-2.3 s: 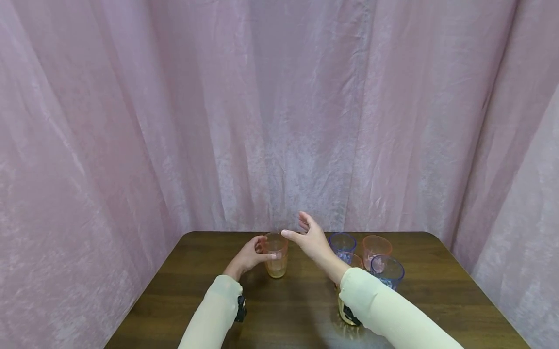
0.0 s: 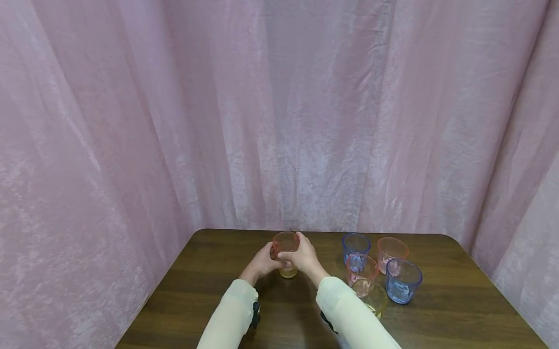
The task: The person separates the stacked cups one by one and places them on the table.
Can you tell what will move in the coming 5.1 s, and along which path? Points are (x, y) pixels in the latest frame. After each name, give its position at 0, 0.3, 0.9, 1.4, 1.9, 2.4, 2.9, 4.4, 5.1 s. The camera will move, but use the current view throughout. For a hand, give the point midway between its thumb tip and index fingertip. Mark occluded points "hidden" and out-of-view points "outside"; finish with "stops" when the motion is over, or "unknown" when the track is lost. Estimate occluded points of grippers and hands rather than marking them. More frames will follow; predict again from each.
pink translucent cup: (286, 249) (288, 248) (287, 241) (286, 236) (295, 228) (317, 229) (341, 235) (405, 260) (414, 283)
right hand: (286, 242) (287, 240) (285, 233) (285, 226) (297, 219) (320, 220) (344, 225) (412, 250) (419, 274)

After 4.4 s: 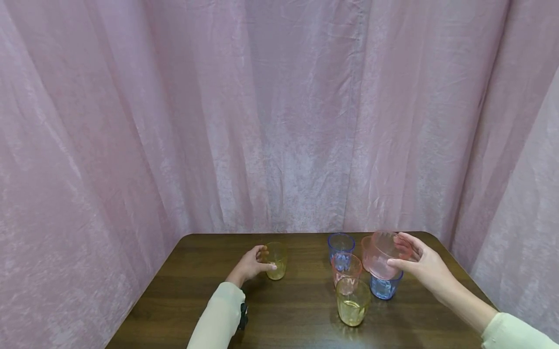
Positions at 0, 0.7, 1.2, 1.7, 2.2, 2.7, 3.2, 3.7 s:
pink translucent cup: (385, 255) (395, 277) (397, 296) (395, 306) (394, 306) (394, 307) (394, 307) hidden
yellow translucent cup: (275, 261) (276, 261) (275, 261) (276, 262) (276, 259) (286, 257) (299, 262) hidden
left hand: (269, 256) (269, 256) (269, 256) (269, 255) (270, 252) (280, 251) (294, 256) unknown
right hand: (391, 244) (399, 268) (399, 285) (395, 296) stops

